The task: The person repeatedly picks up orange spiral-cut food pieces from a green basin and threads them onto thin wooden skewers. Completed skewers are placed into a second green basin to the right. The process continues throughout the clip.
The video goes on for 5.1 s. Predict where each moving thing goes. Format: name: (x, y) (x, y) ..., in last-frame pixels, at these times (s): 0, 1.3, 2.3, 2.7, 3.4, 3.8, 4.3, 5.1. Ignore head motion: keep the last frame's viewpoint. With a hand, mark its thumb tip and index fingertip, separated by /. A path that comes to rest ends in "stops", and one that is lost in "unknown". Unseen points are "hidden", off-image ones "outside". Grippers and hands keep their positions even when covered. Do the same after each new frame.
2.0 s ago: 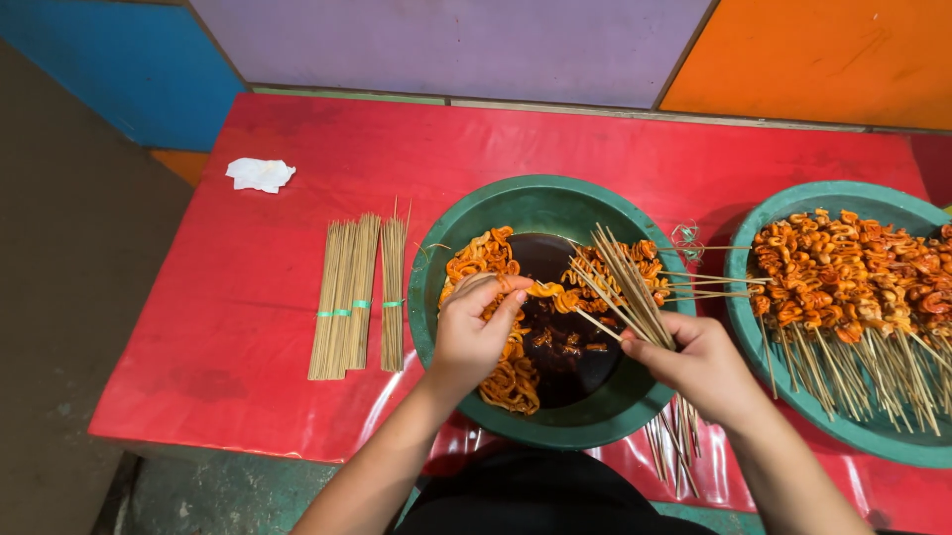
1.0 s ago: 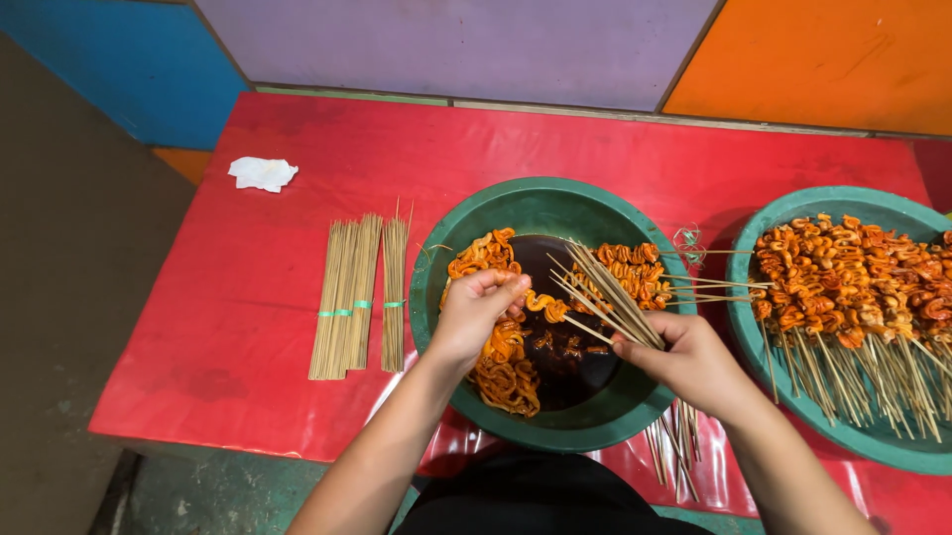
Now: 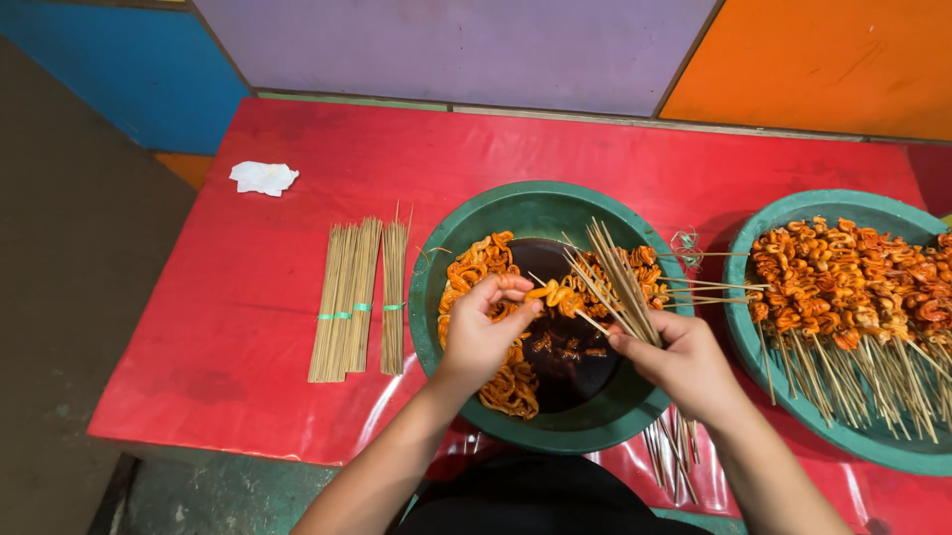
bunch of loose wooden skewers: (635, 309) (621, 313) (641, 310) (636, 311) (623, 318) (609, 310) (616, 304) (588, 302)
single wooden skewer: (580, 312) (573, 313) (587, 313) (585, 311) (572, 315) (565, 311) (575, 300) (556, 297)
orange spiral food strip: (553, 296) (548, 295) (556, 293) (555, 289) (548, 292) (560, 306) (576, 300) (555, 296)
orange spiral food strip: hidden hidden hidden hidden hidden hidden (493, 308) (544, 333)
left hand: (538, 305)/(531, 287) (514, 306)/(533, 282) (526, 277)/(523, 266) (525, 281)/(527, 263) (520, 273)/(523, 262) (544, 284)/(550, 294) (505, 311)/(500, 309) (546, 320)/(542, 317)
right hand: (617, 341)/(611, 340) (606, 342)/(602, 336) (629, 343)/(625, 337) (620, 341)/(616, 327) (606, 348)/(604, 340) (588, 336)/(587, 329) (592, 327)/(593, 331) (565, 334)/(561, 324)

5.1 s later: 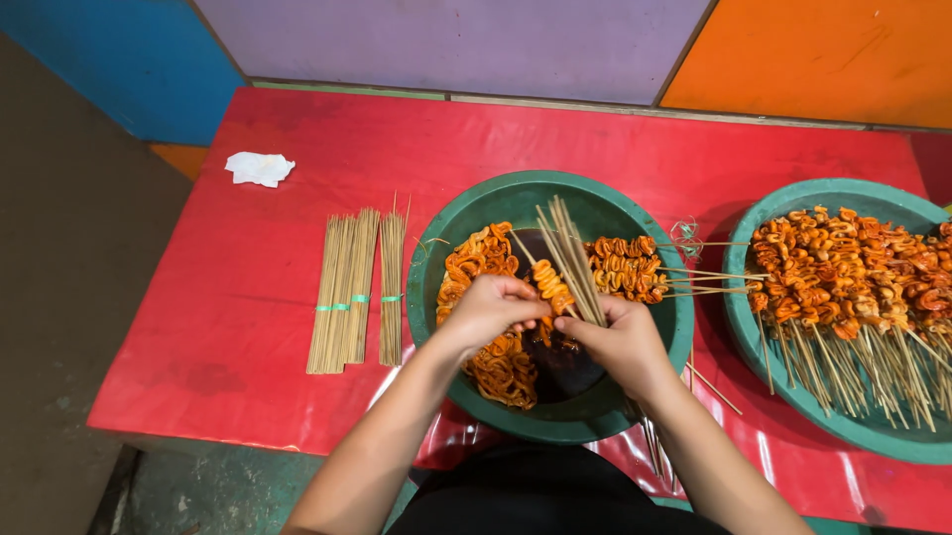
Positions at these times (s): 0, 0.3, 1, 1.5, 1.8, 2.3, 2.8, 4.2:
bunch of loose wooden skewers: (585, 291) (579, 298) (617, 295) (612, 306) (615, 308) (610, 327) (614, 331) (622, 314)
single wooden skewer: (553, 287) (551, 292) (589, 286) (584, 302) (578, 306) (578, 330) (578, 337) (585, 332)
orange spiral food strip: (552, 285) (551, 292) (589, 288) (584, 302) (578, 306) (578, 331) (581, 340) (593, 336)
orange spiral food strip: (541, 322) (546, 330) (547, 308) (540, 307) (520, 300) (528, 302) (524, 288) (530, 301)
left hand: (543, 310)/(540, 308) (547, 319)/(550, 320) (514, 303)/(516, 299) (509, 309)/(523, 308) (515, 309)/(517, 293) (521, 295)/(521, 285) (525, 290)/(530, 277) (529, 305)/(543, 300)
right hand: (562, 324)/(558, 313) (558, 328)/(553, 320) (603, 324)/(600, 318) (602, 329)/(608, 331) (604, 333)/(600, 337) (600, 356)/(599, 367) (606, 365)/(604, 374) (626, 352)/(624, 361)

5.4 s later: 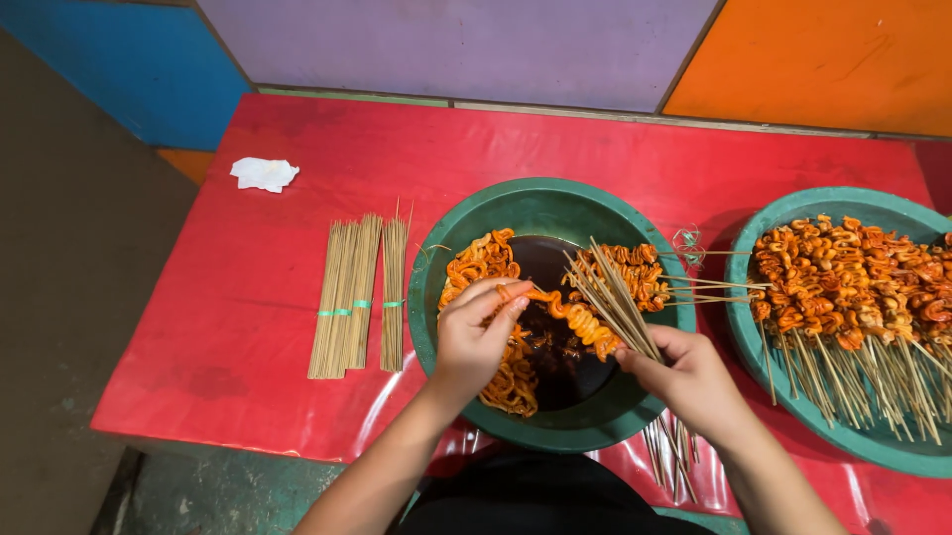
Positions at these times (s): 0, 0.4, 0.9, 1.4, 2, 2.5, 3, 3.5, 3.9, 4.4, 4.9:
orange spiral food strip: (535, 296) (543, 315) (543, 303) (541, 295) (553, 304) (549, 304) (546, 294) (542, 287) (549, 298) (547, 312) (548, 304)
left hand: (521, 303)/(525, 287) (532, 308)/(546, 307) (528, 292)/(534, 280) (527, 303)/(539, 283) (528, 296)/(540, 287) (530, 292)/(528, 287) (522, 291)/(526, 273) (525, 298)/(533, 275) (520, 293)/(530, 286) (521, 303)/(536, 295) (527, 300)/(539, 301)
right hand: (622, 356)/(616, 355) (633, 363)/(626, 365) (623, 357)/(617, 358) (606, 352)/(601, 353) (639, 354)/(632, 357) (627, 352)/(621, 353) (621, 349)/(616, 348) (612, 343)/(606, 343) (639, 348)/(637, 357) (628, 354)/(623, 357) (613, 351)/(614, 370)

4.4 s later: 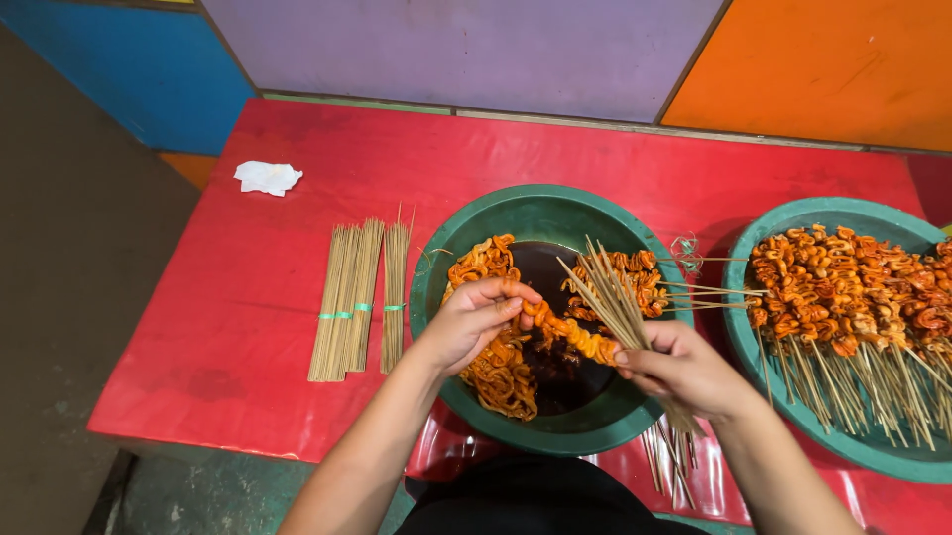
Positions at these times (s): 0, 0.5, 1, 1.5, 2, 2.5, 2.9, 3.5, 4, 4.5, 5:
bunch of loose wooden skewers: (631, 328) (616, 340) (613, 337) (601, 335) (606, 331) (598, 330) (601, 328) (628, 289) (700, 271) (648, 297) (609, 325)
single wooden skewer: (580, 339) (568, 330) (564, 317) (547, 314) (555, 312) (547, 313) (547, 309) (581, 284) (635, 271) (636, 282) (636, 282)
orange spiral food strip: (597, 348) (582, 343) (576, 331) (534, 296) (566, 325) (561, 326) (558, 318) (592, 289) (638, 271) (620, 277) hidden
orange spiral food strip: (543, 315) (543, 308) (539, 291) (505, 268) (524, 280) (518, 284) (511, 272) (539, 262) (593, 265) (579, 272) hidden
short orange food strip: hidden hidden hidden hidden hidden hidden hidden hidden (505, 311) (516, 295) (525, 287)
left hand: (517, 306)/(532, 299) (523, 304)/(534, 305) (515, 290)/(523, 294) (533, 290)/(538, 294) (558, 316)/(554, 327) (507, 280)/(497, 299) (496, 272)/(501, 278) (493, 285)/(492, 271) (499, 316)/(508, 295) (518, 298)/(524, 287) (523, 288)/(529, 279)
right hand: (622, 358)/(617, 361) (608, 355)/(608, 373) (598, 346)/(594, 360) (582, 356)/(577, 351) (586, 350)/(585, 350) (584, 354)/(582, 351) (585, 348)/(580, 347) (620, 316)/(624, 319) (676, 272)/(677, 273) (653, 287)/(624, 296) (594, 339)/(579, 334)

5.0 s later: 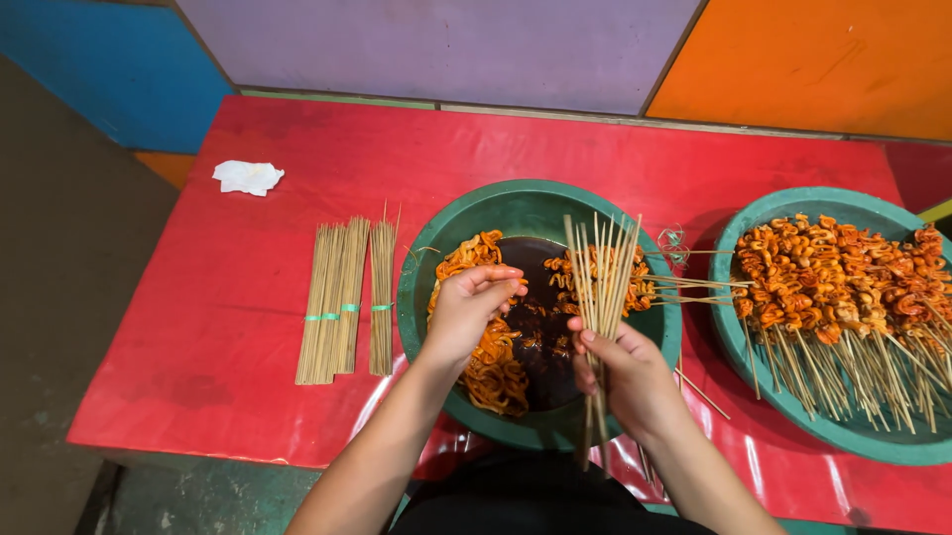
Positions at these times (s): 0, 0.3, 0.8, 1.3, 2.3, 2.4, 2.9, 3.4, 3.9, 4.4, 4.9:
bunch of loose wooden skewers: (601, 320) (615, 315) (611, 331) (606, 331) (622, 317) (624, 317) (620, 318) (605, 323) (593, 323) (583, 314) (583, 338)
single wooden skewer: hidden (568, 289) (555, 311) (551, 311) (571, 321) (573, 326) (567, 320) (557, 320) (552, 321) (537, 292) (542, 310)
short orange food strip: (516, 282) (520, 273) (514, 268) (503, 266) (517, 291) (517, 298) (519, 291) (517, 287) (524, 289) (545, 304) (550, 327)
left hand: (514, 284)/(520, 274) (514, 277)/(522, 266) (508, 271)/(512, 258) (502, 276)/(508, 257) (501, 292)/(509, 282) (501, 290)/(513, 286) (499, 279)/(506, 270) (510, 297)/(513, 281) (521, 289)/(530, 297) (523, 293)/(529, 297) (489, 329)/(492, 327)
right hand: (586, 334)/(571, 328) (595, 331)/(589, 325) (588, 350)/(586, 349) (581, 350)/(581, 352) (608, 346)/(604, 346) (614, 348)/(607, 349) (604, 345)/(601, 344) (583, 348)/(585, 346) (572, 340)/(573, 340) (561, 326)/(560, 328) (563, 345)/(562, 358)

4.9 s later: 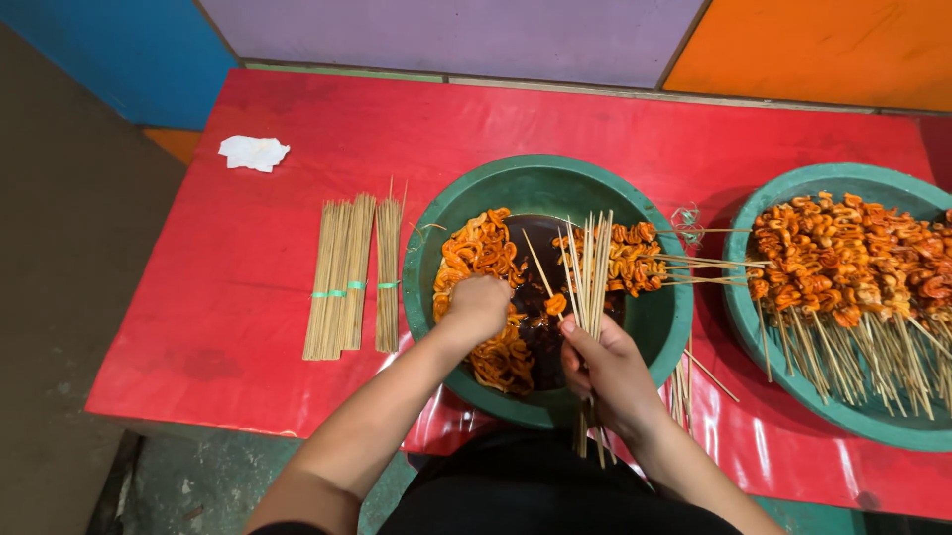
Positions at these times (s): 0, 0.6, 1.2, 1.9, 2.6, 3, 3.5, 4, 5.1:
bunch of loose wooden skewers: (589, 315) (574, 280) (571, 281) (610, 297) (594, 305) (595, 307) (613, 297) stops
single wooden skewer: (547, 287) (541, 274) (537, 270) (569, 280) (554, 297) (548, 297) (565, 294) (569, 308) (565, 289)
short orange food strip: (555, 305) (547, 279) (550, 284) (584, 297) (569, 312) (563, 313) (581, 308) (592, 319) (580, 299)
long orange food strip: (503, 311) (532, 306) (534, 297) (513, 281) (514, 268) (506, 258) (513, 276) (522, 286) (521, 260)
left hand: (495, 308)/(499, 306) (537, 306)/(541, 299) (529, 287)/(533, 278) (443, 223)/(443, 220) (507, 264)/(514, 251) (503, 267)/(504, 251) (514, 282)/(509, 266) (511, 285)/(524, 277) (502, 267)/(496, 251)
right hand: (568, 323)/(567, 336) (553, 311)/(547, 293) (560, 317)/(562, 319) (592, 333)/(592, 336) (586, 335)/(578, 336) (579, 333)/(576, 333) (601, 329)/(596, 330) (615, 331)/(611, 335) (601, 322)/(595, 323)

